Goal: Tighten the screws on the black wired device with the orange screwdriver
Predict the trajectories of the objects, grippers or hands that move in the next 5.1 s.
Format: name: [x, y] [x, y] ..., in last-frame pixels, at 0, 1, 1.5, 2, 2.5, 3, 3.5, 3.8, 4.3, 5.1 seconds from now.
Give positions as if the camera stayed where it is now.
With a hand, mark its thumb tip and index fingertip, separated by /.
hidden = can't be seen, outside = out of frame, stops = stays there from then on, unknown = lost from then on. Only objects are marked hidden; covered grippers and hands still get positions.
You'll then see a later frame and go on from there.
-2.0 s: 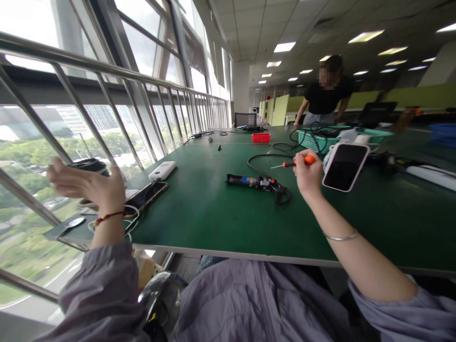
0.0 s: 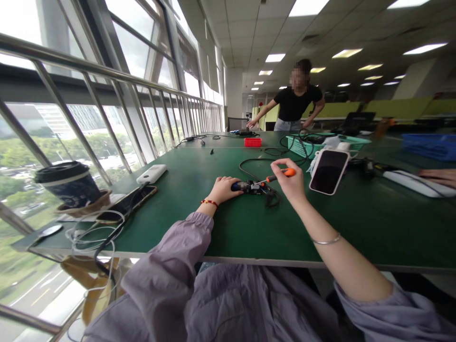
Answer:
orange-handled screwdriver: [276, 177] [276, 177] [275, 176] [278, 175] [305, 168] [284, 173] [281, 177] stops
right hand: [271, 166]/[274, 164] [273, 166]/[278, 161] [271, 167]/[277, 161] [279, 163]/[275, 166] [315, 162]/[328, 154] [289, 162]/[284, 165] [281, 167]/[281, 177] [280, 168]/[280, 178] stops

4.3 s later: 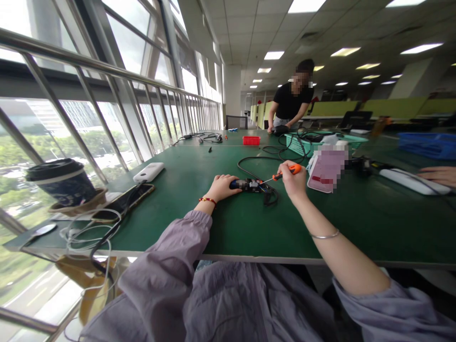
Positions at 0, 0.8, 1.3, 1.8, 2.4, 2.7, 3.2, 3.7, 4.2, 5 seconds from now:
orange-handled screwdriver: [279, 175] [279, 175] [279, 176] [278, 176] [278, 176] [276, 173] [276, 176] [278, 176] [278, 176] [272, 167]
right hand: [281, 167]/[279, 175] [281, 168]/[279, 176] [280, 169]/[278, 176] [279, 169]/[278, 175] [280, 169]/[278, 176] [277, 169]/[278, 167] [275, 168]/[275, 169] [279, 163]/[281, 167] [278, 164]/[279, 166] [278, 164]/[286, 151]

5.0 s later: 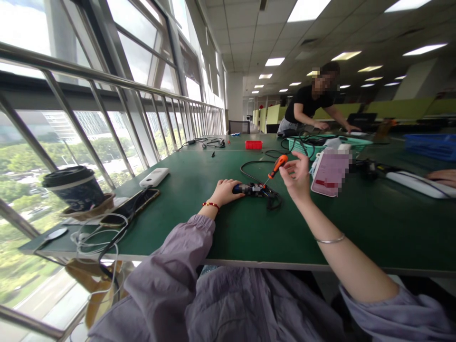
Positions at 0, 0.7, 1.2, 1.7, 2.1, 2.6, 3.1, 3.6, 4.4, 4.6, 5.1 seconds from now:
orange-handled screwdriver: [274, 172] [281, 176] [281, 177] [276, 174] [277, 175] [279, 181] [279, 180] [278, 181] [280, 180] [278, 178] [276, 177]
right hand: [280, 169]/[288, 156] [280, 165]/[289, 158] [280, 167]/[286, 157] [273, 172]/[281, 159] [276, 172]/[279, 161] [276, 171]/[277, 167] [277, 169]/[275, 172] [273, 172]/[275, 168] [278, 169]/[276, 172] [276, 172]/[277, 167] [273, 173]/[274, 167]

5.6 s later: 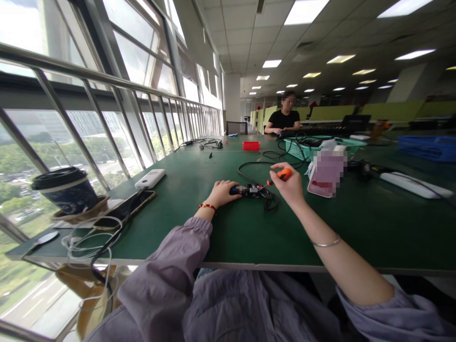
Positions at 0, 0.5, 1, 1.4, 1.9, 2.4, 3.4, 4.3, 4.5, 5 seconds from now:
right hand: [270, 173]/[271, 171] [268, 175]/[272, 167] [271, 174]/[276, 163] [271, 174]/[277, 162] [270, 173]/[275, 165] [273, 171]/[275, 169] [273, 172]/[272, 171] [273, 172]/[274, 169] [272, 173]/[277, 163] [273, 171]/[277, 165]

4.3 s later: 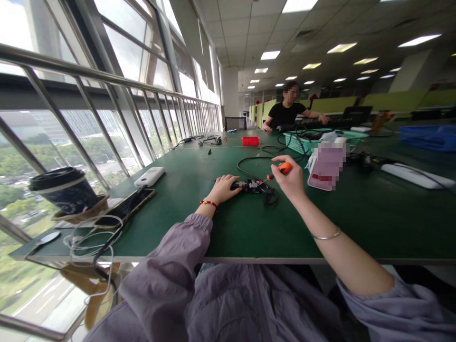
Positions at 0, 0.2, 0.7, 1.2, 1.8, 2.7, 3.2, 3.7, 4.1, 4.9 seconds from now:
orange-handled screwdriver: [274, 175] [275, 172] [276, 174] [276, 176] [274, 173] [276, 177] [277, 172] [284, 161] [290, 152] [274, 156]

